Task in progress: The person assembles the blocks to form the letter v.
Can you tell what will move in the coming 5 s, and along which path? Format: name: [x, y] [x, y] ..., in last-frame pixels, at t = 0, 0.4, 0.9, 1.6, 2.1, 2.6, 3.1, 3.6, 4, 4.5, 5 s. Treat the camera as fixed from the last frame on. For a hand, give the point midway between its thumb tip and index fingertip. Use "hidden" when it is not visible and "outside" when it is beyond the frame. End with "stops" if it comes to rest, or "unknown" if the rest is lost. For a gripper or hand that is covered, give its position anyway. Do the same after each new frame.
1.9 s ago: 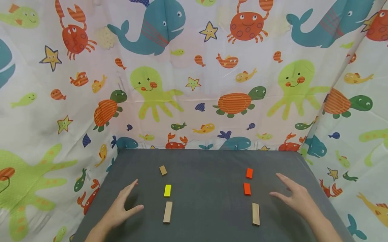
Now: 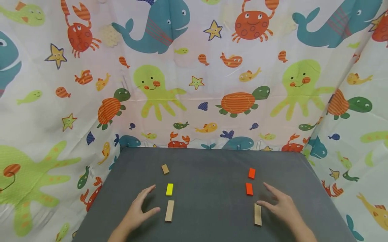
long plain wooden block: [170, 210] [170, 210] [170, 210] [170, 210] [170, 210] [170, 211] [170, 212] [170, 209] [170, 207] [173, 206] [177, 204]
long plain wooden block: [258, 214] [258, 214] [258, 214] [258, 214] [258, 214] [258, 213] [258, 211] [255, 207] [251, 204] [246, 203] [241, 202]
left hand: [160, 194] [167, 196] [172, 200] [175, 211] [174, 211] [176, 210] [176, 210] [175, 208] [176, 206] [179, 203] [182, 202]
right hand: [260, 192] [257, 195] [257, 201] [255, 211] [254, 214] [255, 213] [255, 212] [253, 207] [249, 203] [244, 203] [239, 202]

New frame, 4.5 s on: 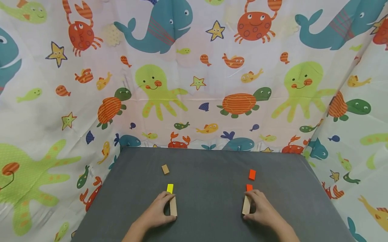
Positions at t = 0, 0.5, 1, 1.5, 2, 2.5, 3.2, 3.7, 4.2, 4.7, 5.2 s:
long plain wooden block: [173, 206] [177, 205] [179, 205] [182, 204] [184, 202] [189, 201] [195, 201] [198, 201] [200, 201] stops
long plain wooden block: [247, 204] [241, 204] [239, 203] [235, 203] [231, 202] [228, 201] [222, 201] [219, 201] [215, 201] [212, 201] [211, 202]
left hand: [179, 204] [182, 203] [185, 203] [187, 202] [189, 201] [193, 199] [199, 199] [202, 200] [204, 199] stops
right hand: [244, 204] [239, 204] [237, 203] [233, 202] [229, 201] [226, 201] [221, 200] [217, 201] [214, 201] [211, 201] [209, 201]

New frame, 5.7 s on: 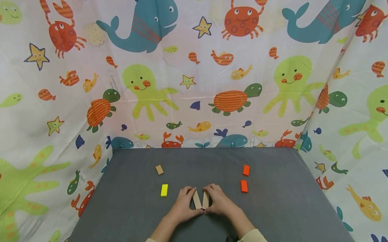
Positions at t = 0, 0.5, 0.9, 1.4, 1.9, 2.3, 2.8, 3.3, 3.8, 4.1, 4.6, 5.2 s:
left hand: [202, 197] [201, 201] [203, 205] [207, 211] [207, 213] stops
right hand: [204, 200] [204, 199] [206, 197] [211, 189] [214, 183] [217, 181] [220, 179] [223, 178] [226, 178] [229, 177] [233, 177] [240, 179]

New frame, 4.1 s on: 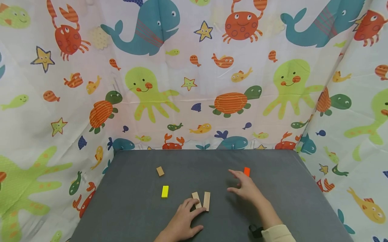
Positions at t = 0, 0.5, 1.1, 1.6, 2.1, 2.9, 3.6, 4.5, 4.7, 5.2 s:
right hand: [229, 179] [233, 179] [240, 181] [245, 182] [247, 184] [247, 188] [246, 187] [246, 186] [246, 184] [244, 183]

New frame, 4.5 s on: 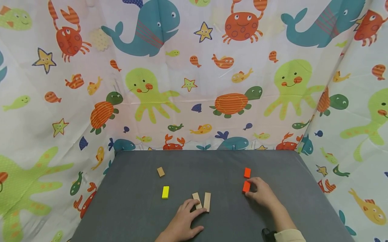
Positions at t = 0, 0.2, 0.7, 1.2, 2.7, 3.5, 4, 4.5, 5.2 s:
small red block: [246, 187] [246, 186] [244, 184] [242, 183] [232, 182] [228, 182] [226, 182] [223, 182] [220, 182]
right hand: [247, 186] [246, 185] [244, 184] [242, 182] [232, 182] [229, 182] [227, 181] [224, 181] [221, 182]

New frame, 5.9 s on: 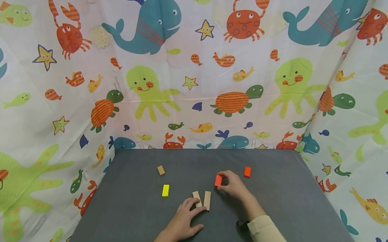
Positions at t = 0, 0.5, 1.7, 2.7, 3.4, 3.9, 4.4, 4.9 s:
small red block: [218, 181] [216, 180] [209, 182] [209, 185] stops
right hand: [219, 180] [217, 180] [210, 182] [209, 184] [209, 184] [209, 181] [210, 179] [213, 176]

